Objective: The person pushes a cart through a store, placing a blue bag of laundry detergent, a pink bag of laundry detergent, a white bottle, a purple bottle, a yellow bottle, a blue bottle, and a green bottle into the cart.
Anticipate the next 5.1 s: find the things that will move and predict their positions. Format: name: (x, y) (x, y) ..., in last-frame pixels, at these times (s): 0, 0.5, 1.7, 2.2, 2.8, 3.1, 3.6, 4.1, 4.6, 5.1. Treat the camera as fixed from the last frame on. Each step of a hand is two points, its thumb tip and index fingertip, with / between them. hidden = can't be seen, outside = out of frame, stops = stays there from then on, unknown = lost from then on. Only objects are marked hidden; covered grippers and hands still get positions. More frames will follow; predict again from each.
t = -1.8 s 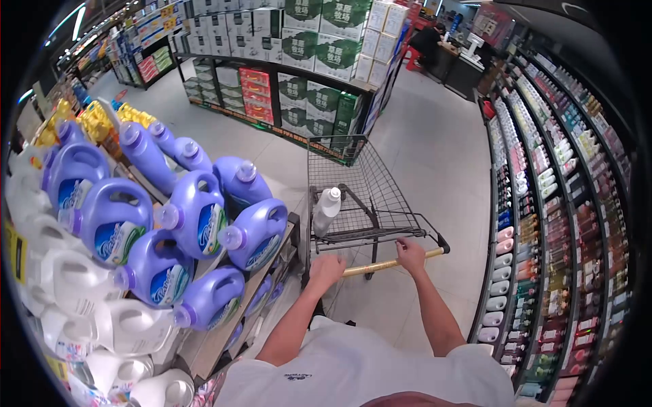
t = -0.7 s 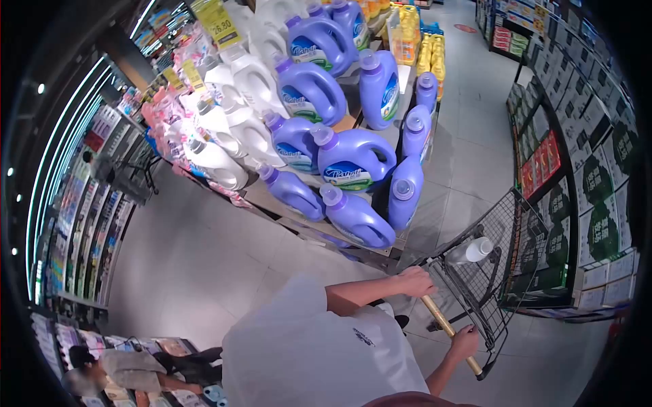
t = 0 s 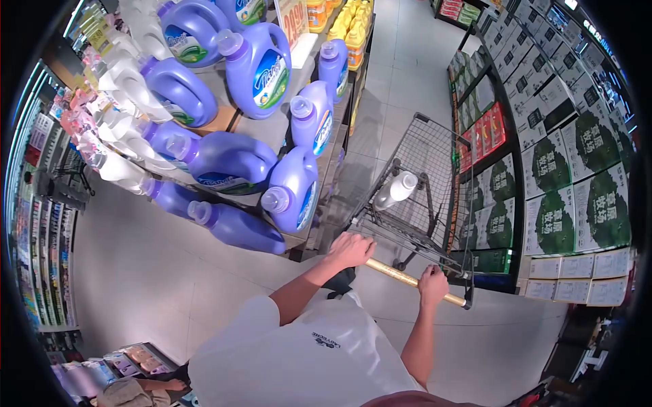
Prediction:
wire shopping cart: (423, 198) (427, 159) (424, 113) (421, 103) stops
purple laundry detergent bottle: (333, 64) (333, 64) (333, 64) (333, 64) (338, 53) (354, 57) (377, 23) (393, 49) (409, 43) (415, 34)
left hand: (375, 245)/(368, 245) (406, 183)/(399, 187) (426, 117)/(420, 122) (369, 61)/(361, 54) (340, 47)/(323, 46) (348, 51)/(332, 48) (371, 93)/(366, 97) (381, 84)/(377, 89) (406, 97)/(386, 82) (372, 45)/(375, 48)
right hand: (433, 266)/(432, 270) (459, 199)/(458, 206) (463, 124)/(464, 133) (448, 61)/(443, 63) (351, 53)/(338, 41) (370, 62)/(356, 54) (392, 37)/(381, 24) (417, 52)/(413, 50) (432, 57)/(429, 53) (440, 59)/(429, 35)

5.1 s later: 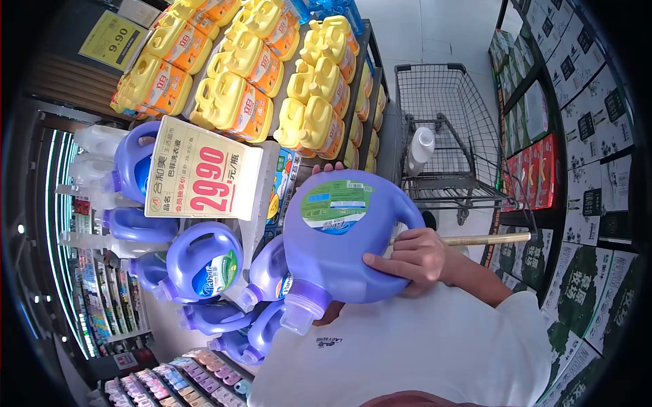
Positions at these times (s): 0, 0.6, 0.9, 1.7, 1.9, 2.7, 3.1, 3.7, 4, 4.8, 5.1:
wire shopping cart: (448, 142) (448, 142) (436, 148) (437, 154) (435, 154) (435, 128) (434, 120) (436, 92) (428, 78) (412, 47) (403, 34)
purple laundry detergent bottle: (344, 239) (409, 189) (472, 131) (444, 141) (437, 147) (422, 54) stops
left hand: (305, 210)/(321, 187) (357, 169)/(377, 162) (410, 222)/(408, 224) (411, 234)/(408, 237) (410, 234)/(408, 236) (404, 217)/(397, 223) (401, 194)/(395, 202) (402, 140)/(395, 149) (403, 115)/(397, 124) (404, 87)/(400, 96) (408, 85)/(404, 92)
right hand: (394, 278)/(366, 253) (444, 221)/(450, 164) (484, 145)/(493, 115) (439, 156)/(452, 142) (434, 167)/(450, 154) (451, 163)/(453, 154) (476, 174)/(479, 159) (483, 135)/(483, 126) (480, 111)/(479, 104) (465, 55)/(461, 47) (353, 50)/(336, 45)

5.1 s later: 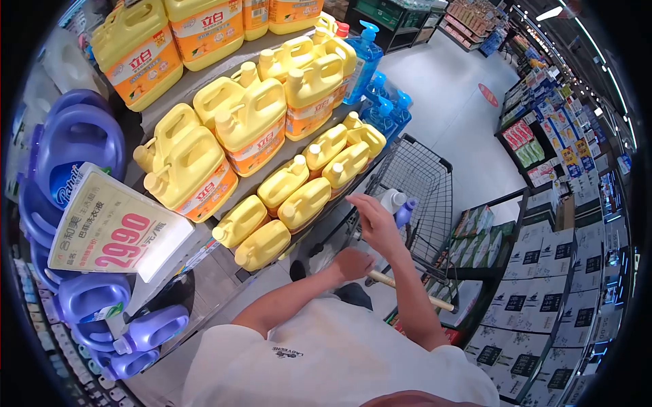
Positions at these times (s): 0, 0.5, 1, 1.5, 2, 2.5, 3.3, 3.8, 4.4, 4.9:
wire shopping cart: (416, 203) (419, 203) (435, 206) (470, 188) (470, 188) (470, 188) (485, 195) (487, 186) (487, 178) (499, 174)
yellow jug with orange label: (305, 203) (301, 209) (341, 201) (426, 215) (458, 265) (461, 218) (407, 229) (401, 234) (404, 161) (404, 161)
left hand: (374, 263)/(365, 263) (375, 258)/(366, 261) (383, 247)/(384, 240) (424, 252)/(413, 224) (443, 270)/(455, 258) (404, 250)/(403, 241) (391, 255)/(392, 252) (394, 254)/(394, 250) (409, 250)/(408, 245) (428, 230)/(427, 227)
right hand: (360, 215)/(351, 198) (322, 199)/(308, 188) (373, 199)/(374, 179) (490, 190)/(476, 193) (520, 230)/(504, 238) (473, 211)/(479, 206) (419, 230)/(419, 223) (414, 238)/(413, 230) (438, 221)/(443, 211) (456, 242)/(462, 234)

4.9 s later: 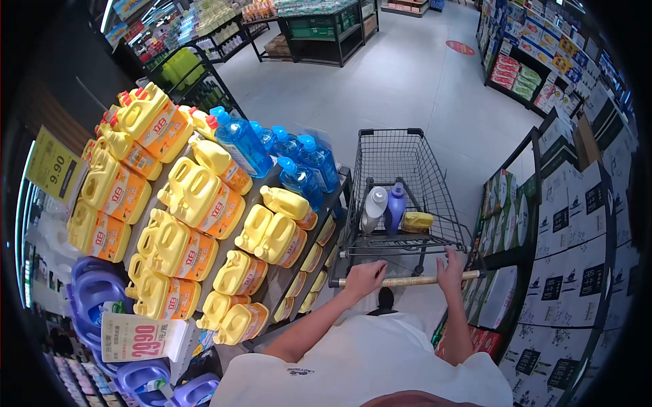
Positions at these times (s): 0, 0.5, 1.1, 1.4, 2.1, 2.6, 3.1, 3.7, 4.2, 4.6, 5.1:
wire shopping cart: (399, 198) (428, 166) (411, 127) (393, 112) (353, 79) (348, 47) (331, 46) (298, 62) (286, 60) (290, 55) (286, 33)
blue pump bottle: (287, 148) (287, 148) (287, 148) (287, 148) (287, 148) (287, 148) (287, 148) (287, 148) (266, 131) (276, 114) (280, 76)
left hand: (386, 268)/(386, 264) (381, 227)/(372, 235) (393, 192)/(387, 201) (399, 176)/(393, 187) (388, 139)/(387, 150) (367, 122)/(366, 132) (350, 106)/(351, 114) (340, 101)/(340, 106) (334, 99)/(334, 104) (327, 97)/(326, 102) (309, 98)/(298, 108)
right hand: (440, 259)/(446, 247) (447, 207)/(448, 218) (444, 164)/(448, 176) (440, 151)/(444, 162) (419, 110)/(422, 120) (394, 95)/(398, 103) (368, 84)/(375, 90) (319, 71)/(315, 71) (264, 124)/(250, 126) (277, 115)/(268, 116) (255, 69)/(253, 73)

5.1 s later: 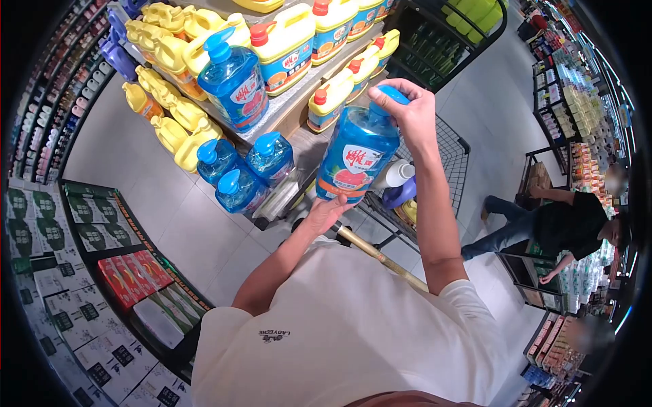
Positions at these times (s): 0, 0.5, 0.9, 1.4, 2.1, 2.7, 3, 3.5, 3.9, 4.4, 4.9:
wire shopping cart: (433, 178) (433, 178) (433, 178) (433, 178) (485, 174) (485, 176) (486, 174) (473, 165) (460, 143) (458, 121) (463, 117)
blue pump bottle: (357, 151) (362, 163) (376, 190) (433, 159) (429, 190) (419, 197) (456, 159) stops
left hand: (341, 198)/(348, 176) (360, 205)/(326, 173) (359, 205)/(328, 203) (371, 209)/(367, 186) (368, 215)/(370, 202) (376, 215)/(378, 204) (384, 207)/(385, 199) (415, 184)/(416, 177) (433, 171)/(434, 162) (437, 165)/(435, 160) (427, 149)/(429, 144)
right hand: (366, 95)/(374, 93) (418, 110)/(412, 106) (467, 187)/(469, 173) (453, 157)/(465, 150) (441, 193)/(445, 186) (429, 206)/(433, 196) (447, 209)/(452, 200) (437, 217)/(437, 216) (446, 200)/(443, 206) (431, 68)/(429, 68) (402, 53)/(396, 38)

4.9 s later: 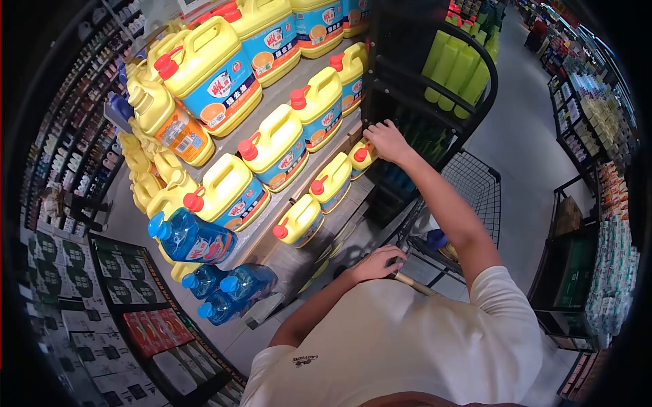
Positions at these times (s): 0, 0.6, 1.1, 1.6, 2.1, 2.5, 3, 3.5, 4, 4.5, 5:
wire shopping cart: (453, 214) (471, 222) (471, 222) (471, 222) (471, 222) (487, 217) (499, 207) (512, 202) (513, 208) (519, 222) (550, 229)
yellow jug with red cap and blue label: (363, 156) (412, 199) (419, 214) (450, 232) (516, 204) (495, 203) (478, 216) (492, 213) (522, 217) stops
slim lime-green bottle: (474, 83) (474, 83) (474, 83) (474, 83) (474, 83) (474, 83) (474, 83) (474, 83) (474, 83) (474, 83) (492, 82)
left hand: (400, 267)/(404, 260) (386, 249)/(383, 235) (392, 245)/(383, 226) (424, 261)/(414, 236) (425, 273)/(426, 254) (424, 267)/(421, 255) (423, 265)/(422, 256) (428, 264)/(425, 256) (434, 264)/(431, 259) (436, 268)/(434, 262) (442, 261)/(443, 255)
right hand: (375, 153)/(366, 135) (406, 187)/(416, 148) (442, 169)/(440, 169) (479, 182)/(462, 198) (513, 190)/(516, 192) (488, 203)/(489, 199) (473, 227)/(471, 221) (481, 227)/(484, 218) (498, 208)/(498, 202) (504, 70)/(499, 59) (503, 68)/(503, 61)

